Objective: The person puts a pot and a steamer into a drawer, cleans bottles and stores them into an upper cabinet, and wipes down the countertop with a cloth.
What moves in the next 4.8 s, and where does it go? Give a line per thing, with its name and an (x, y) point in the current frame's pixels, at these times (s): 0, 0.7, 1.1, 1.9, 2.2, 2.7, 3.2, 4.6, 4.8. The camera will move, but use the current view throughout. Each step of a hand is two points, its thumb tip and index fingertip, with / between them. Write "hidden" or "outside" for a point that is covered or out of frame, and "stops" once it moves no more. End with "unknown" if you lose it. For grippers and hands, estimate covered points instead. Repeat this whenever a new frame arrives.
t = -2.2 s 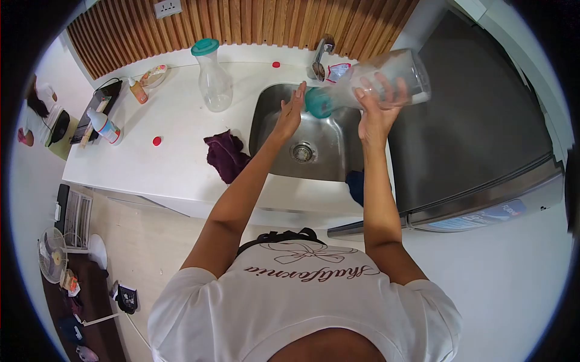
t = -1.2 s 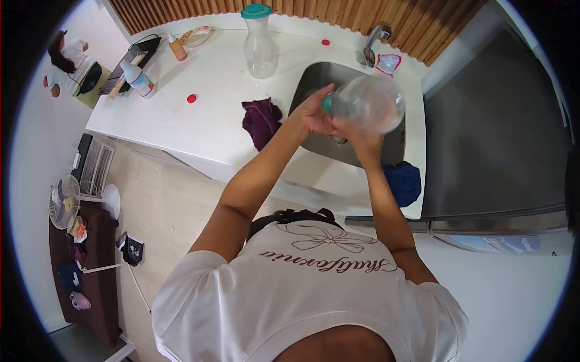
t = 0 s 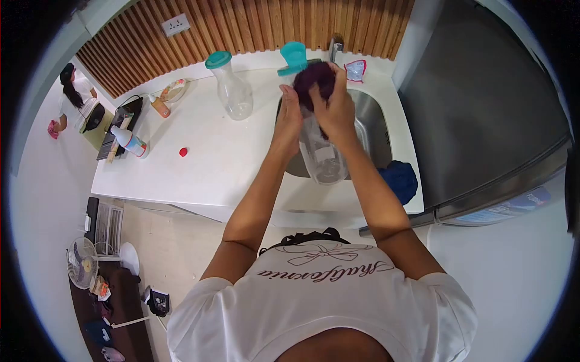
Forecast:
clear plastic carafe with teal lid: (314, 131) (320, 131) (292, 117) (218, 129) (250, 128) (271, 88) outside hidden hidden
dark purple cloth: (314, 83) (339, 113) (302, 161) (260, 180) stops
left hand: (283, 82)/(303, 79) (305, 74)/(311, 73) (243, 69)/(253, 63) (250, 113)/(215, 96) (283, 115)/(247, 89) (261, 35)/(264, 31) unknown
right hand: (309, 91)/(325, 67) (334, 107)/(326, 96) (339, 124)/(305, 122) (265, 99)/(262, 78) (266, 74)/(253, 67) (326, 110)/(329, 49) (355, 100)/(399, 21) unknown

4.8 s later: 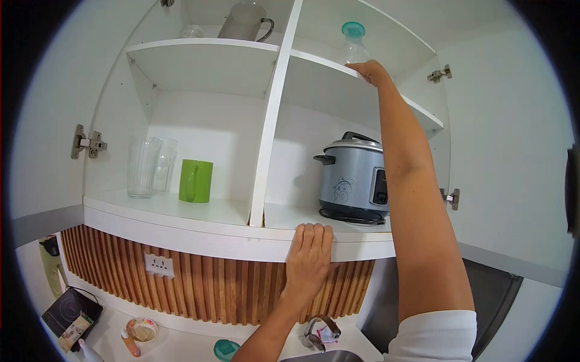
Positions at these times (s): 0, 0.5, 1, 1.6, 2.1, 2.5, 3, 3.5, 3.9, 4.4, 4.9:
teal flip-top lid: (227, 349) (227, 349) (227, 349) (227, 349) (227, 349) (227, 349) (227, 349) (227, 349) (227, 349) (217, 344) outside
left hand: (330, 261)/(328, 227) (327, 257)/(327, 228) (328, 257)/(328, 228) (334, 261)/(329, 228) (336, 260)/(330, 228) (334, 262)/(330, 227) (329, 288)/(329, 265) (241, 356)/(240, 346) (206, 344)/(188, 338) (233, 351)/(213, 336) outside/(271, 360)
right hand: (343, 67)/(358, 73) (345, 75)/(356, 73) (344, 72)/(357, 71) (350, 68)/(357, 71) (312, 61)/(324, 61) (313, 63)/(322, 58) (335, 208)/(337, 197) (343, 258)/(352, 232) (340, 260)/(349, 233) outside outside

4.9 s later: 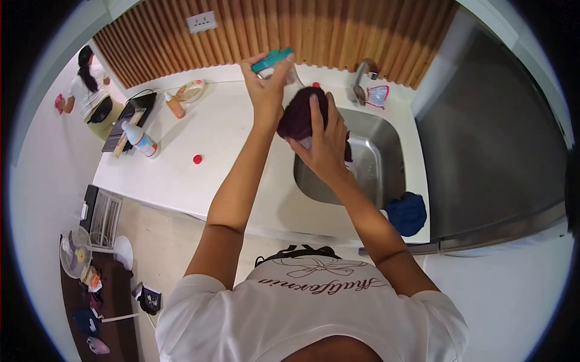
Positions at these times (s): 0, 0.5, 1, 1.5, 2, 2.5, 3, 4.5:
clear plastic carafe: (295, 95) (360, 117) (320, 113) (378, 155) (391, 170) (412, 133) (429, 79) (431, 76)
teal flip-top lid: (272, 61) (320, 38) (300, 67) (396, 113) (396, 120) (372, 121) (373, 117) (379, 109)
dark purple cloth: (306, 118) (371, 145) (337, 196) stops
left hand: (289, 58)/(265, 56) (327, 36)/(324, 37) (327, 80)/(287, 53) (380, 128)/(393, 103) (393, 133)/(398, 116) (359, 112)/(367, 113) (358, 131)/(364, 120) (379, 117)/(382, 112)
right hand: (294, 139)/(316, 98) (389, 108)/(366, 103) (324, 184)/(338, 157) (372, 177)/(367, 130) (376, 156)/(375, 132) (387, 139)/(382, 107) (388, 99)/(384, 94) (395, 99)/(389, 88)

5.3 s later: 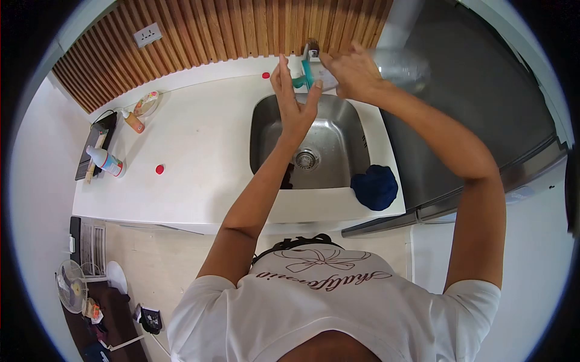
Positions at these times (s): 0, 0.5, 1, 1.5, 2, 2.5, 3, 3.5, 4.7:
clear plastic carafe: (376, 71) (364, 119) (354, 119) (307, 109) (284, 116) (323, 154) (311, 121) (305, 105) (251, 76)
teal flip-top lid: (305, 75) (313, 86) (306, 86) (333, 68) (334, 75) (338, 67) (368, 105) (369, 120) (303, 122)
left hand: (310, 84)/(292, 63) (330, 93)/(330, 70) (320, 86)/(318, 67) (327, 115)/(311, 90) (317, 111)/(309, 88) (322, 159)/(342, 130) (291, 104)/(309, 106) (294, 123)/(316, 122) (244, 91)/(259, 84)
right hand: (339, 86)/(332, 70) (344, 123)/(337, 109) (329, 118)/(327, 90) (317, 82)/(337, 47) (314, 77)/(336, 66) (323, 80)/(332, 48) (359, 89)/(369, 87) (353, 112)/(364, 108) (288, 125)/(299, 120)

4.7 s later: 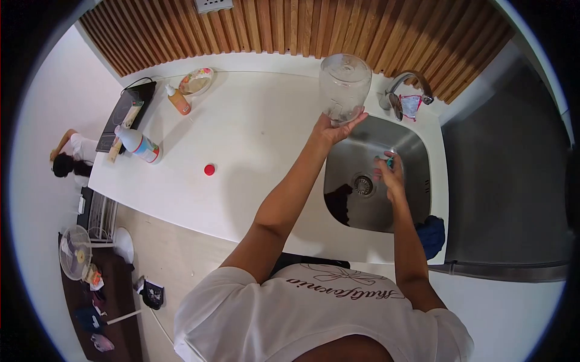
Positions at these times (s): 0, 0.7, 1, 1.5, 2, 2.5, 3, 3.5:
clear plastic carafe: (343, 91) (249, 78) (212, 82) (214, 63) (253, 49) stops
teal flip-top lid: (388, 162) (360, 178) (308, 96) (310, 91) (312, 88) (326, 107) (262, 19) (246, 25)
dark purple cloth: (338, 204) (341, 178) (299, 105) (260, 77) (309, 88) (322, 104) (326, 108) (326, 108)
left hand: (331, 106)/(351, 104) (262, 99)/(283, 95) (232, 104)/(248, 96) (227, 88)/(245, 81) (255, 62)/(271, 57) (258, 62)/(272, 57) (247, 64)/(274, 64) (251, 62)/(271, 60)
right hand: (374, 161)/(382, 156) (351, 174)/(355, 168) (293, 92)/(301, 94) (252, 89)/(256, 79) (308, 90)/(319, 84) (320, 106)/(332, 98) (247, 21)/(266, 16) (226, 31)/(249, 17)

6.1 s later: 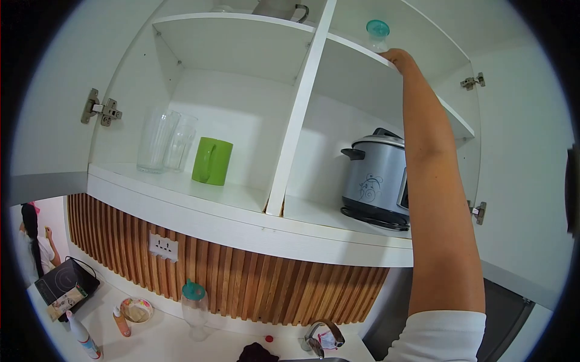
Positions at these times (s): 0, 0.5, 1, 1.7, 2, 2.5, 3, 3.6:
clear plastic carafe with teal lid: hidden hidden (456, 54) outside outside outside outside outside

